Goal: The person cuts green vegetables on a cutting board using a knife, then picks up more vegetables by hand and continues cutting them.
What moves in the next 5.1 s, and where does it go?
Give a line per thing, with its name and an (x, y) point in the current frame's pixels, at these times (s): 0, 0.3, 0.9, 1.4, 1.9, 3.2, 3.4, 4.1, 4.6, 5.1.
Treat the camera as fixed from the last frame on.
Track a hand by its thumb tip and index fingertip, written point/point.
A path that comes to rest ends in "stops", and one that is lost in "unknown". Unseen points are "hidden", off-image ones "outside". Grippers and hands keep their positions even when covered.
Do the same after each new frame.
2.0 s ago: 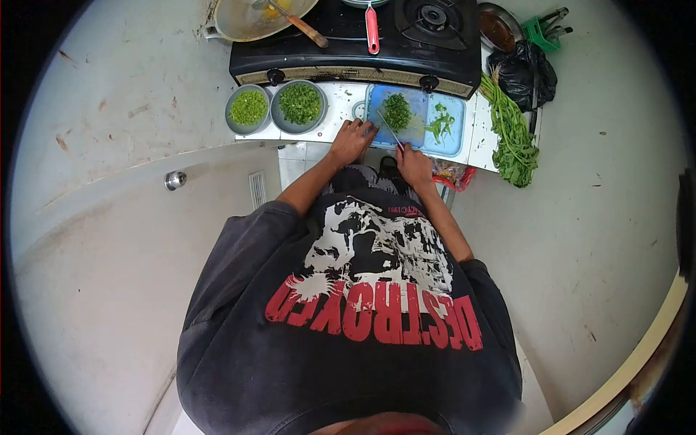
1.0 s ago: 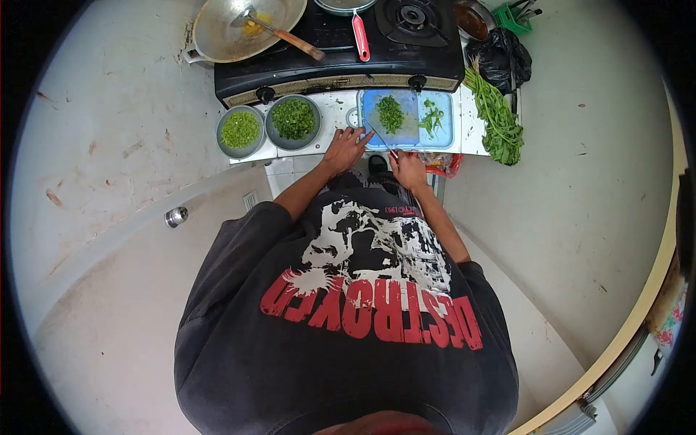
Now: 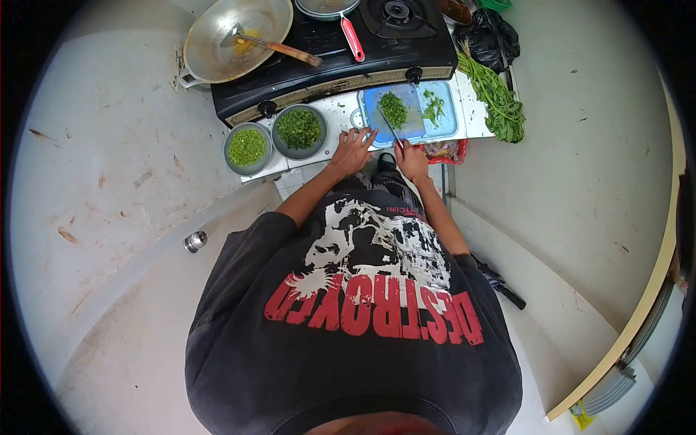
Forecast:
kitchen knife with red handle: (394, 134) (392, 142) (400, 131) (414, 135) (411, 139) (474, 120) (464, 112) (449, 105) (442, 106) (437, 112)
left hand: (371, 153)/(376, 130) (372, 150)/(374, 128) (376, 134)/(377, 114) (383, 122)/(397, 106) (372, 121)/(371, 101) (428, 111)/(428, 101) (424, 110)/(422, 102) (431, 101)/(428, 98) (429, 99)/(425, 97) (424, 100)/(420, 97)
right hand: (395, 145)/(403, 147) (394, 153)/(401, 155) (401, 141)/(408, 145) (419, 148)/(426, 149) (422, 144)/(429, 146) (471, 132)/(467, 145) (459, 124)/(459, 134) (450, 118)/(452, 116) (446, 120)/(449, 117) (441, 127)/(446, 123)

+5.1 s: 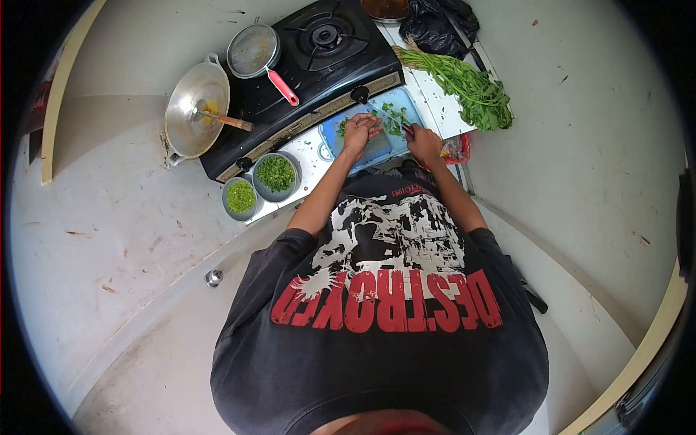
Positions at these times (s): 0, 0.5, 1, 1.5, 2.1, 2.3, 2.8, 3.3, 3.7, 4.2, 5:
kitchen knife with red handle: (400, 123) (387, 110) (387, 109) (407, 98) (414, 99) (418, 99) (422, 97) (402, 94) (353, 119) (345, 136) (361, 165)
small bunch of green leafy sprigs: (388, 123) (379, 126) (375, 128) (388, 121) (395, 119) (396, 119) (400, 116) (370, 123) (367, 142) (354, 159) (292, 172)
left hand: (375, 117)/(372, 115) (371, 121)/(371, 119) (370, 126)/(370, 123) (380, 120)/(380, 116) (395, 119)/(394, 116) (390, 109)/(390, 106) (394, 108)/(393, 104) (365, 123)/(363, 113) (369, 146)/(366, 134) (349, 162)/(355, 162) (290, 174)/(293, 172)
right hand: (408, 137)/(414, 131) (393, 128)/(400, 123) (390, 125)/(396, 123) (394, 120)/(393, 119) (402, 118)/(404, 119) (403, 116)/(405, 116) (405, 120)/(403, 117) (399, 120)/(399, 118) (370, 141)/(369, 135) (358, 157)/(357, 152) (371, 171)/(378, 165)

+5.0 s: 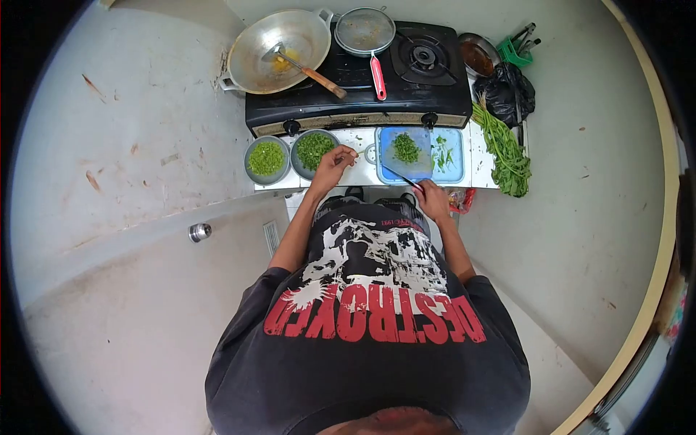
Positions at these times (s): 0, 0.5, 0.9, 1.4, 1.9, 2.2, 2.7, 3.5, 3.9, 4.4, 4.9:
kitchen knife with red handle: (406, 179) (412, 163) (404, 172) (420, 155) (438, 165) (456, 161) (450, 170) (391, 180) (406, 159) (440, 152) (422, 175)
small bunch of green leafy sprigs: (351, 157) (340, 164) (349, 165) (395, 172) (421, 184) (439, 181) (433, 196) (376, 211) (401, 188) (395, 171) (393, 168)
left hand: (354, 157)/(356, 157) (345, 163)/(347, 163) (354, 164)/(355, 167) (397, 172)/(398, 176) (423, 184)/(425, 184) (435, 182)/(435, 184) (430, 198)/(430, 199) (373, 217)/(377, 217) (398, 191)/(400, 189) (396, 171)/(394, 171) (394, 170)/(393, 169)
right hand: (414, 188)/(420, 186) (420, 173)/(426, 172) (410, 184)/(416, 182) (401, 172)/(405, 173) (428, 184)/(435, 190) (447, 182)/(445, 179) (438, 199)/(436, 189) (382, 207)/(383, 199) (405, 183)/(405, 174) (444, 164)/(450, 167) (431, 183)/(433, 179)

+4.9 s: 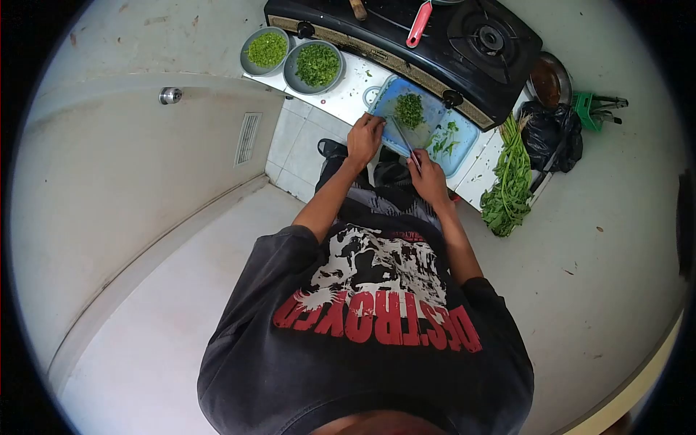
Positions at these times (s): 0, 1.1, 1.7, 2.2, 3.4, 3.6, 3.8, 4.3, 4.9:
kitchen knife with red handle: (407, 146) (407, 155) (399, 141) (396, 142) (395, 143) (393, 141) (390, 140) (399, 142) (401, 148)
right hand: (411, 159)/(416, 158) (407, 165)/(415, 162) (402, 157)/(409, 153) (399, 153)/(407, 155) (399, 157)/(407, 160) (397, 156)/(405, 158) (394, 153)/(402, 155) (401, 158)/(410, 163) (403, 162)/(412, 165)

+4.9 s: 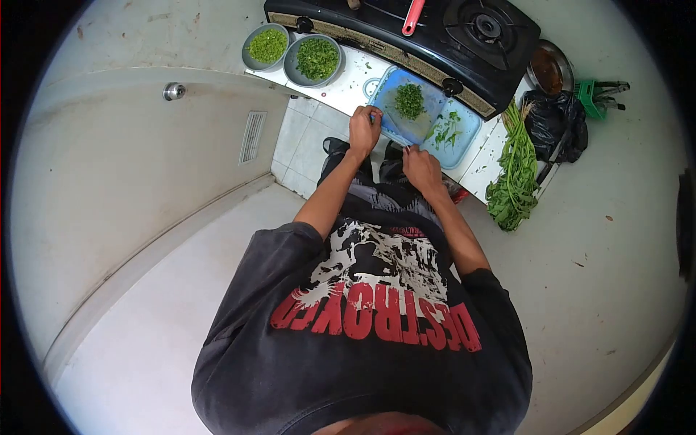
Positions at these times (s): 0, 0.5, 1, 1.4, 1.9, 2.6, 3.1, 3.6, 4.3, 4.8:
kitchen knife with red handle: (402, 138) (392, 131) (400, 141) (396, 136) (407, 123) (390, 130) (396, 136) (389, 123) (389, 132) (386, 123)
small bunch of green leafy sprigs: (381, 115) (380, 115) (380, 113) (371, 112) (366, 97) (385, 104) stops
left hand: (378, 114)/(378, 112) (379, 114)/(379, 112) (380, 114)/(378, 114) (370, 114)/(368, 112) (366, 100)/(365, 97) (381, 110)/(383, 108) stops
right hand: (405, 152)/(414, 155) (395, 142)/(404, 146) (406, 154)/(414, 158) (400, 147)/(411, 155) (404, 134)/(410, 142) (385, 144)/(393, 157) (389, 149)/(398, 160) (384, 136)/(394, 146) (386, 146)/(394, 156) (381, 138)/(390, 148)

